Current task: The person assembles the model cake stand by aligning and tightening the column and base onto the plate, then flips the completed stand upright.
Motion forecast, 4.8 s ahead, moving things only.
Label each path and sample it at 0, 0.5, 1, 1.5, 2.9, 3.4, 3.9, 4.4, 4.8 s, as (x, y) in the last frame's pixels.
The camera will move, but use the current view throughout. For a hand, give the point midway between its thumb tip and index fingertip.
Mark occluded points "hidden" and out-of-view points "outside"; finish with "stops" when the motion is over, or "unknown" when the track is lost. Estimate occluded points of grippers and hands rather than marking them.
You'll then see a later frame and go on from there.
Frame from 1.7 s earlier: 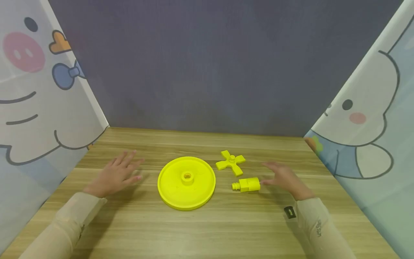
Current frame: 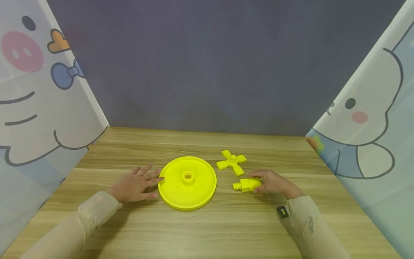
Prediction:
yellow threaded column: (248, 185) (248, 185) (248, 185) (248, 185) (246, 178) (245, 169) (237, 169) (225, 168) (216, 166)
right hand: (252, 188) (251, 189) (250, 188) (250, 188) (249, 181) (250, 173) (241, 171) (227, 171) (218, 169)

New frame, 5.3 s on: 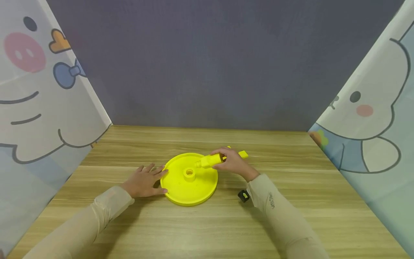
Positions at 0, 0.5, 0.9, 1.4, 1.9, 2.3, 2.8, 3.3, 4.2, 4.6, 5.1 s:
yellow threaded column: (209, 161) (205, 161) (203, 161) (202, 160) (199, 162) (197, 163) (195, 164) (192, 164) stops
right hand: (210, 163) (205, 163) (203, 163) (202, 162) (199, 162) (197, 163) (194, 164) (190, 163) (186, 160) (189, 159) (186, 162)

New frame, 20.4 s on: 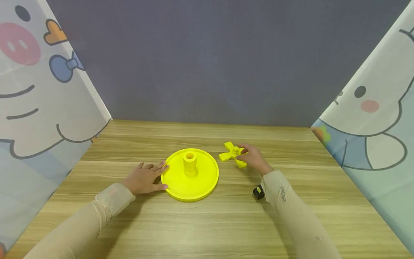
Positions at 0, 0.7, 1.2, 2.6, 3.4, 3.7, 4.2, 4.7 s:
yellow cross-shaped base: (234, 153) (235, 153) (235, 154) (230, 157) (229, 155) (228, 155) (228, 152) (226, 144)
right hand: (238, 153) (241, 160) (240, 166) (237, 161) (241, 156) (240, 155) (241, 153) (238, 148)

